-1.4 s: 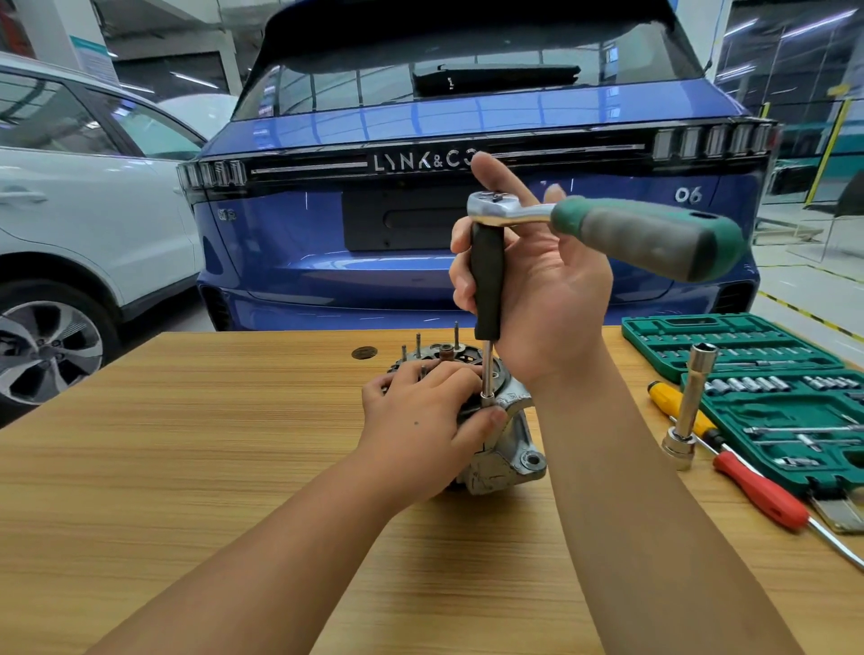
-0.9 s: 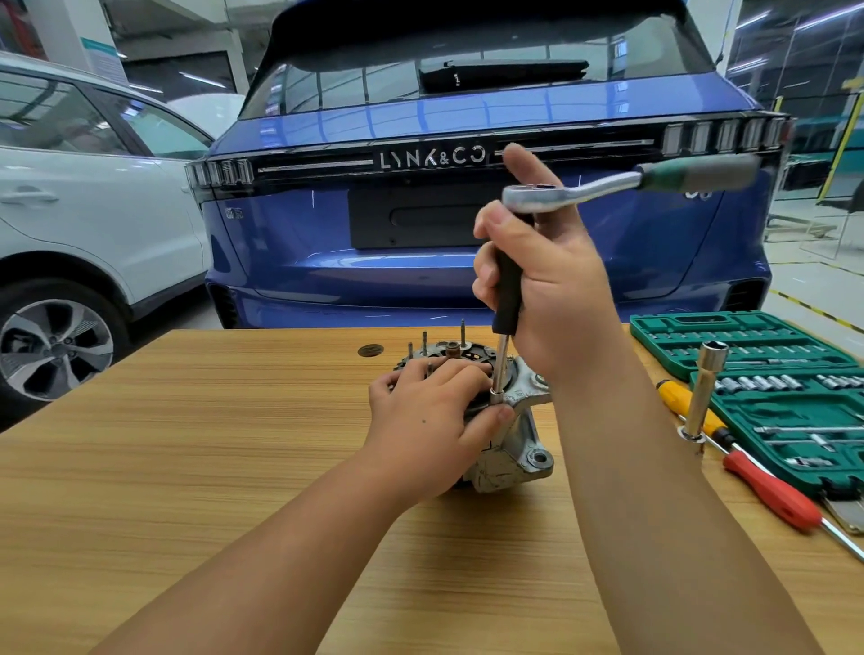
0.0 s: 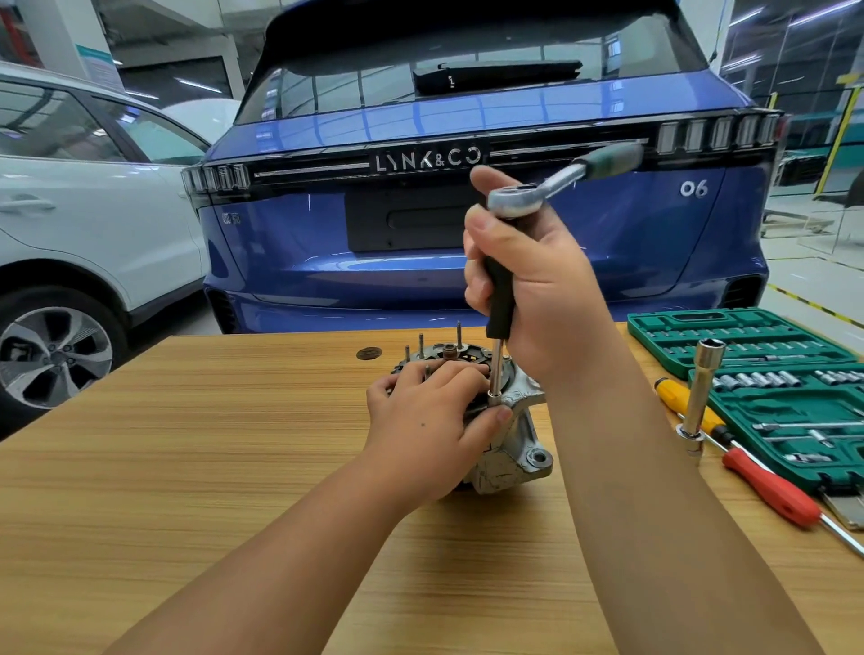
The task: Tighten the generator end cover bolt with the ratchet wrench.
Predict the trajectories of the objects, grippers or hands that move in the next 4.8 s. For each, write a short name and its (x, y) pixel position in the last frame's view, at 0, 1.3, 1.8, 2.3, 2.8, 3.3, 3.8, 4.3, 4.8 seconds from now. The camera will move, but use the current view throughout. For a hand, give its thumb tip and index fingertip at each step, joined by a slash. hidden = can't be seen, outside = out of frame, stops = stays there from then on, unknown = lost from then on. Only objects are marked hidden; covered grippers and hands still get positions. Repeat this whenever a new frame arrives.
green-handled ratchet wrench with black extension: (540, 193) (508, 215) (473, 225) (564, 197) (552, 208) (567, 221) (561, 163) (534, 191) (517, 224)
silver generator (alternator): (475, 421) (473, 422) (475, 421) (475, 420) (472, 419) (466, 418) (468, 411) (458, 418) (453, 417)
left hand: (500, 401)/(491, 399) (503, 400)/(492, 399) (504, 400)/(492, 399) (502, 399)/(492, 395) (511, 415)/(491, 393) (507, 440)/(494, 385) (513, 461)/(503, 374) (428, 468)/(426, 367) (432, 462)/(432, 385)
right hand: (465, 212)/(466, 185) (463, 233)/(469, 168) (481, 193)/(463, 198) (468, 219)/(477, 173) (464, 216)/(465, 186) (468, 231)/(465, 200) (460, 191)/(452, 160) (444, 194)/(449, 230) (477, 220)/(466, 257)

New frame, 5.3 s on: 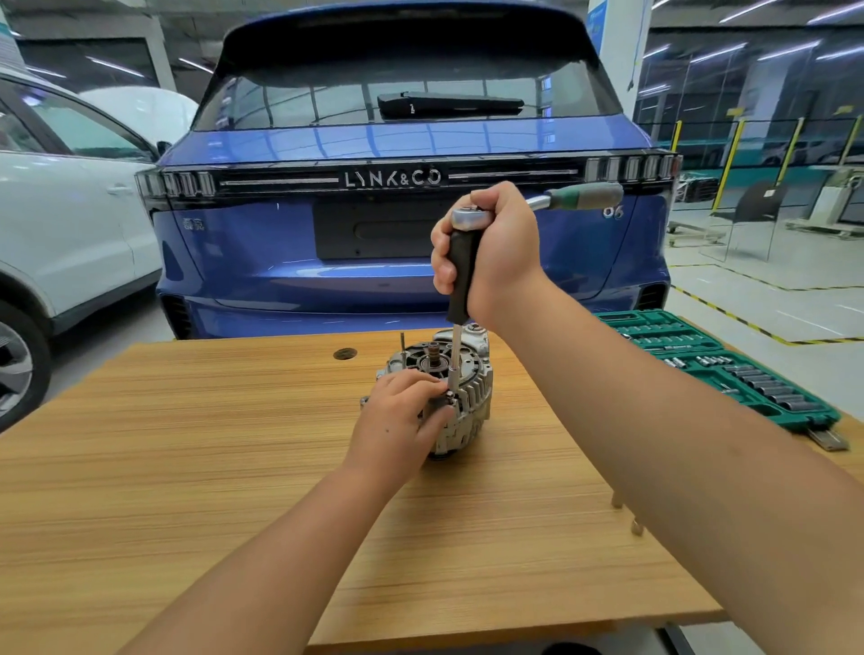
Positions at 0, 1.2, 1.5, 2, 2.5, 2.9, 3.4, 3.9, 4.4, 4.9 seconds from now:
green-handled ratchet wrench with black extension: (493, 213) (430, 241) (396, 231) (449, 230) (404, 235) (477, 231) (431, 230) (427, 226) (511, 233) (441, 242)
left hand: (448, 405)/(444, 380) (458, 417)/(393, 357) (460, 419)/(389, 368) (459, 418)/(437, 362) (462, 390)/(460, 373) (473, 387)/(456, 388) (473, 391)/(476, 366) (479, 388)/(475, 374) (478, 386)/(479, 364) (478, 388)/(482, 367)
right hand: (466, 207)/(458, 233) (420, 238)/(409, 229) (400, 222)/(429, 256) (425, 213)/(419, 202) (404, 229)/(438, 262) (450, 215)/(439, 215) (443, 226)/(417, 213) (428, 221)/(458, 251) (466, 216)/(465, 203) (443, 239)/(424, 204)

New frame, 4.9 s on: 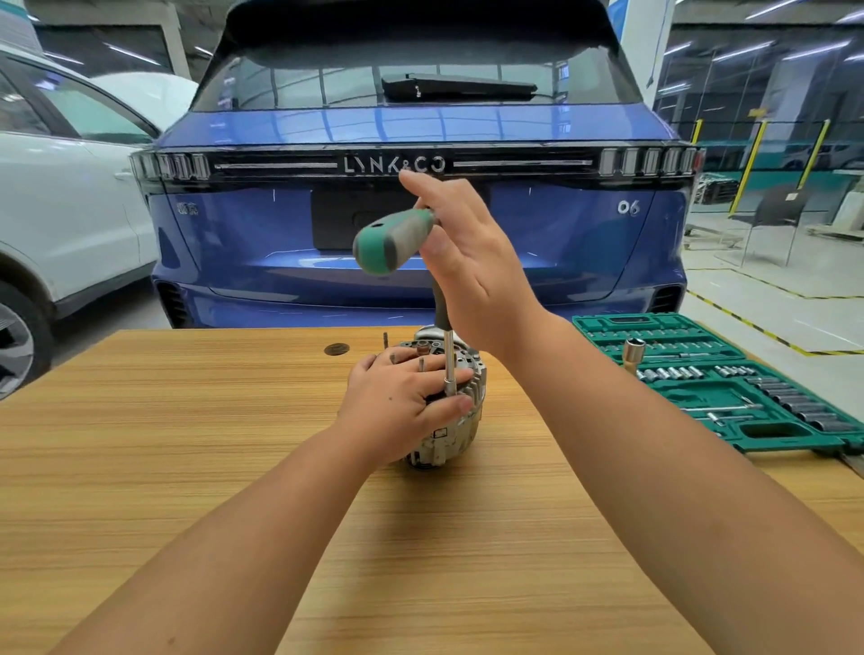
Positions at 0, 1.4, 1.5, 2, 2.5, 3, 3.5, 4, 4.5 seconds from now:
green-handled ratchet wrench with black extension: (425, 223) (500, 216) (519, 221) (504, 210) (387, 206) (481, 214) (505, 219) (460, 213) (515, 220)
left hand: (467, 393)/(475, 368) (465, 388)/(470, 379) (467, 388)/(474, 376) (468, 388)/(476, 365) (464, 385)/(477, 375) (466, 371)/(485, 378) (463, 373)/(484, 379) (467, 374)/(486, 377) (464, 374)/(484, 384)
right hand: (425, 218)/(409, 178) (455, 201)/(445, 205) (470, 203)/(458, 206) (471, 202)/(451, 202) (392, 189)/(417, 231) (450, 189)/(434, 199) (509, 212)/(435, 182) (447, 210)/(459, 201) (432, 228)/(455, 206)

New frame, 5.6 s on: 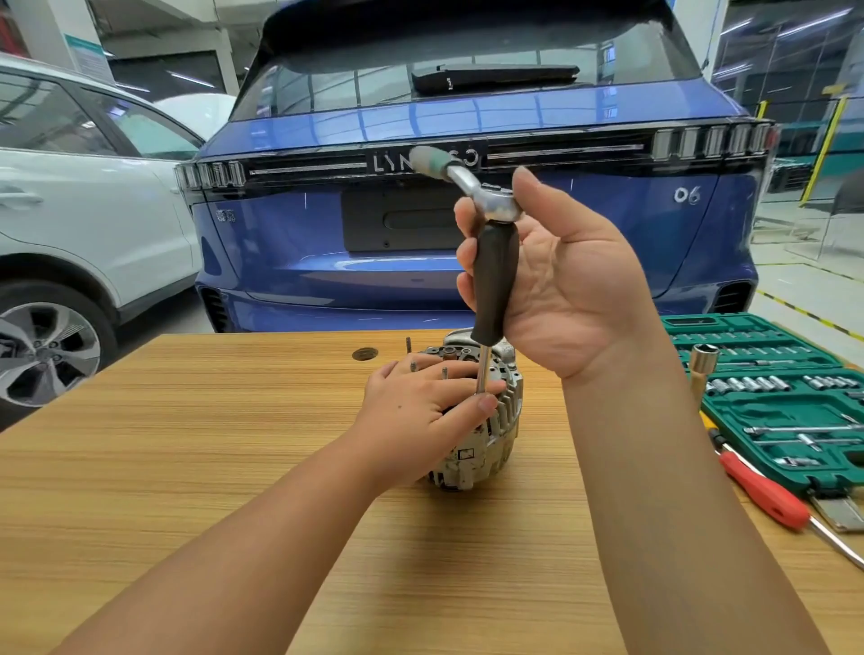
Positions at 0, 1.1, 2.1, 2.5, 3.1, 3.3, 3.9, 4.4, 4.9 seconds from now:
green-handled ratchet wrench with black extension: (486, 197) (487, 197) (490, 214) (490, 197) (475, 222) (493, 219) (506, 203) (475, 225) (448, 211)
right hand: (513, 185)/(459, 201) (483, 179)/(523, 166) (488, 194)/(450, 182) (506, 179)/(483, 197) (482, 234)/(443, 204) (476, 196)/(440, 182) (513, 181)/(475, 190) (480, 223)/(432, 197) (470, 187)/(473, 163)

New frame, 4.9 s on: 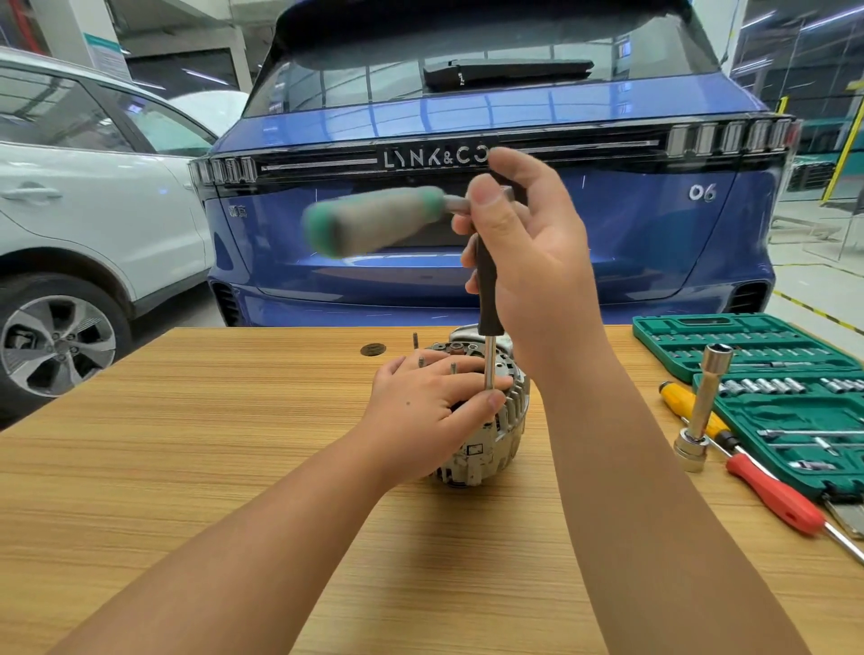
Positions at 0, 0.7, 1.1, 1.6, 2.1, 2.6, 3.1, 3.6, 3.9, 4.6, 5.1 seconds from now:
green-handled ratchet wrench with black extension: (456, 205) (564, 196) (510, 221) (516, 193) (498, 218) (493, 195) (529, 202) (545, 202) (557, 199) (484, 200) (502, 198)
right hand: (478, 181)/(482, 156) (485, 208)/(497, 179) (513, 185)/(475, 182) (543, 174)/(491, 187) (490, 227)/(450, 188) (486, 198)/(514, 180) (517, 194)/(520, 186) (530, 189)/(532, 185) (486, 194)/(503, 185) (469, 194)/(432, 225) (494, 187)/(469, 199)

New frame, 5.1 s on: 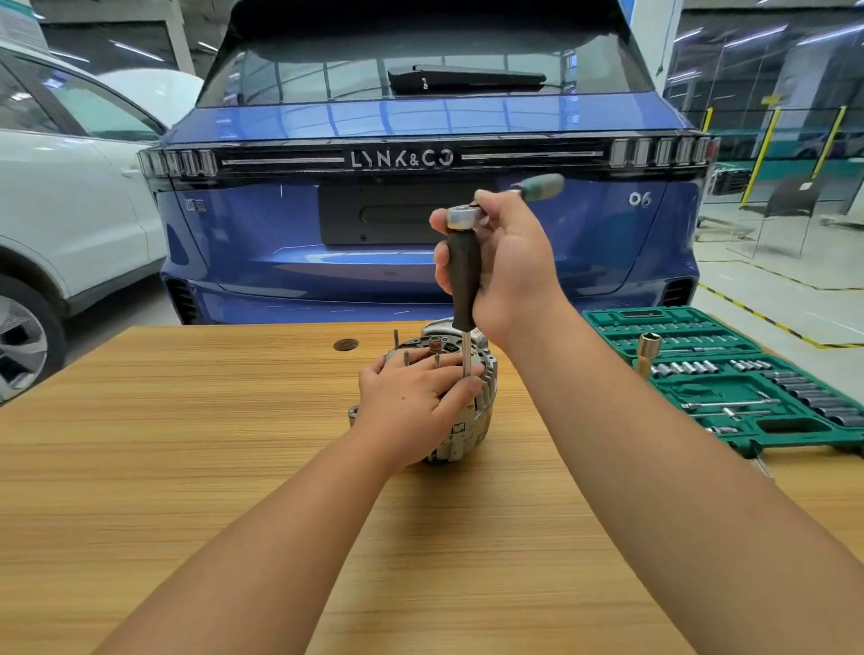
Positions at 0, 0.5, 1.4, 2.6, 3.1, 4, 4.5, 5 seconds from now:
green-handled ratchet wrench with black extension: (478, 212) (488, 242) (500, 228) (463, 237) (427, 219) (478, 236) (538, 220) (477, 228)
left hand: (472, 368)/(489, 363) (471, 370)/(494, 374) (468, 371)/(488, 370) (465, 372)/(483, 372) (471, 371)/(487, 373) (471, 374)/(490, 379) (469, 371)/(484, 368) (468, 375)/(491, 381)
right hand: (471, 201)/(451, 213) (486, 202)/(457, 186) (463, 243)/(435, 203) (460, 234)/(416, 204) (433, 214)/(445, 221) (479, 211)/(440, 214) (462, 245)/(477, 195) (479, 207)/(433, 202)

